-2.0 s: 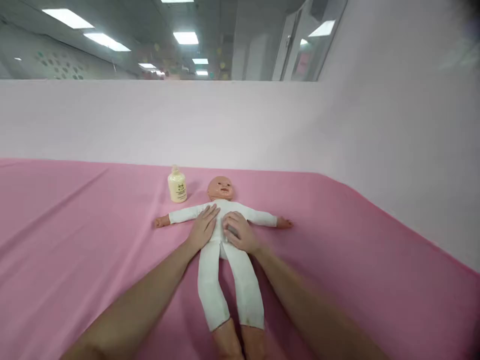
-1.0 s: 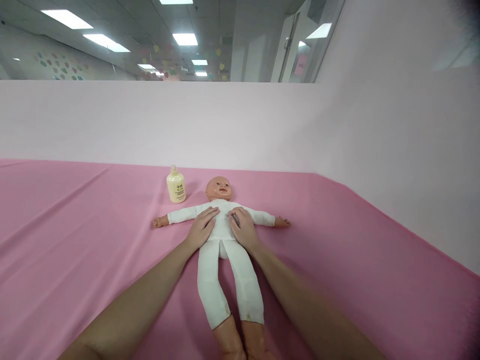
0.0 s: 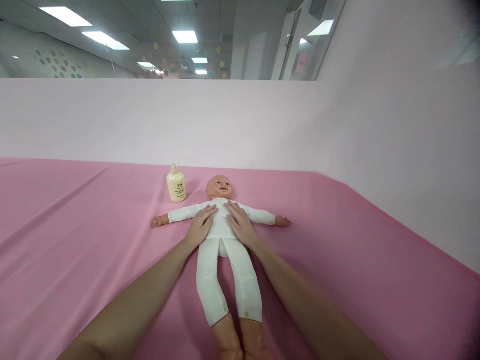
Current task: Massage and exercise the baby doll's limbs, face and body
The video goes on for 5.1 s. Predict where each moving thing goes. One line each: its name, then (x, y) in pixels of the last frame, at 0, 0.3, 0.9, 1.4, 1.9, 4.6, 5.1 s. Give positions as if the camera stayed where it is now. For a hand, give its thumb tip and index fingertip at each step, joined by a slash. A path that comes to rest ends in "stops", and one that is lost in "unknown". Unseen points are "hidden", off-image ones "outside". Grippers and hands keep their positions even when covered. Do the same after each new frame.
left hand: (212, 216)/(219, 210) (205, 213)/(209, 207) (200, 213)/(203, 208) (201, 214)/(204, 210) (201, 214)/(196, 202) (197, 210)/(192, 198) (188, 207)/(176, 201)
right hand: (227, 215)/(224, 205) (235, 212)/(234, 204) (244, 212)/(245, 208) (243, 213)/(243, 216) (245, 213)/(256, 204) (249, 207)/(256, 197) unknown

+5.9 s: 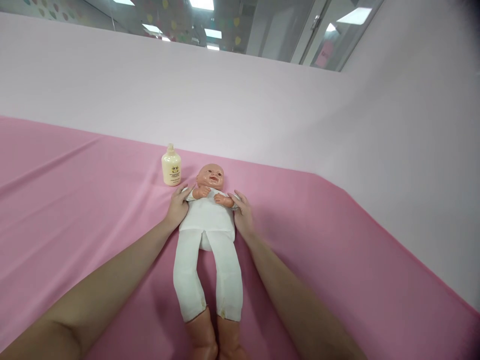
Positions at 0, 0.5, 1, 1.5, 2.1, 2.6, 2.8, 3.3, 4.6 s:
left hand: (187, 200)/(195, 185) (179, 190)/(171, 184) (183, 188)/(170, 174) (184, 200)/(194, 185) (175, 187)/(164, 180) (175, 182)/(173, 178) (185, 187)/(179, 175) (193, 196)/(196, 185) (183, 192)/(181, 175)
right hand: (235, 208)/(227, 195) (248, 197)/(259, 192) unknown

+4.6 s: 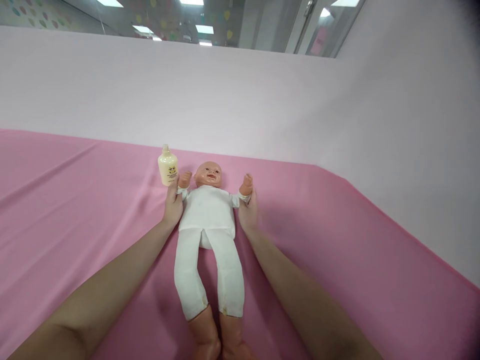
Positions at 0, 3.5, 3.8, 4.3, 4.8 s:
left hand: (182, 192)/(180, 175) (187, 196)/(190, 183) (186, 200)/(195, 185) (187, 199)/(196, 185) (184, 192)/(171, 183)
right hand: (240, 195)/(248, 177) (237, 204)/(230, 189) (237, 206)/(228, 191) (236, 205)/(228, 192) (238, 197)/(262, 187)

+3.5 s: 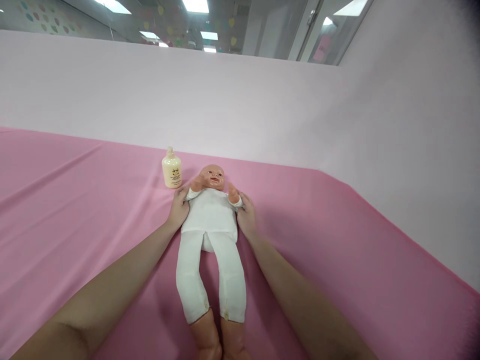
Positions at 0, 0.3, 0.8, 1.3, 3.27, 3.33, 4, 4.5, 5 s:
left hand: (189, 198)/(192, 185) (188, 202)/(197, 188) (189, 201)/(197, 187) (186, 194)/(173, 185) (190, 196)/(189, 182) (192, 199)/(195, 185) (188, 194)/(177, 180) (186, 194)/(168, 182) (189, 200)/(193, 185)
right hand: (238, 207)/(232, 193) (238, 210)/(229, 194) (237, 208)/(230, 195) (240, 200)/(263, 191) (237, 199)/(240, 187) (235, 202)/(234, 189) (238, 202)/(244, 187) (243, 201)/(264, 189) (238, 206)/(231, 192)

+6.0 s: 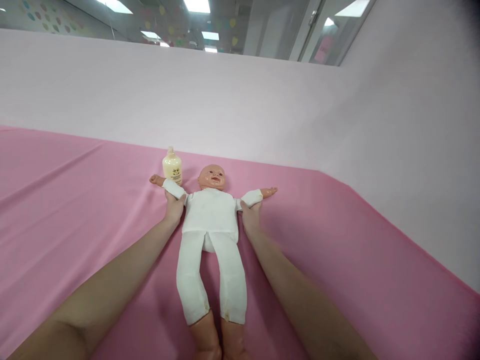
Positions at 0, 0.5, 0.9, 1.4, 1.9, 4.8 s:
left hand: (185, 194)/(172, 183) (188, 202)/(197, 187) (189, 201)/(197, 185) (185, 195)/(176, 183) (190, 198)/(194, 185) (189, 196)/(180, 180)
right hand: (242, 200)/(263, 190) (237, 208)/(229, 194) (237, 206)/(232, 192) unknown

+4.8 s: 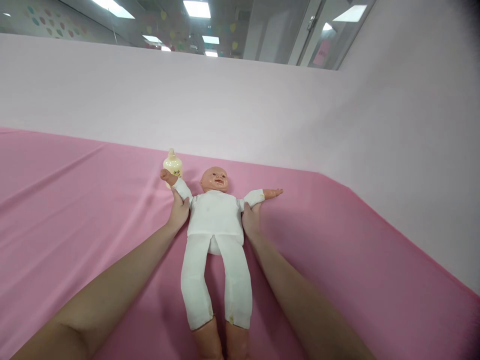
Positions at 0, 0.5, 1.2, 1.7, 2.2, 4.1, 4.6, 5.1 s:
left hand: (190, 198)/(182, 182) (191, 205)/(200, 189) (191, 197)/(188, 190) (191, 199)/(191, 190) stops
right hand: (246, 201)/(251, 188) (240, 206)/(238, 191) (245, 201)/(245, 196) (240, 204)/(241, 193) (241, 203)/(237, 201) unknown

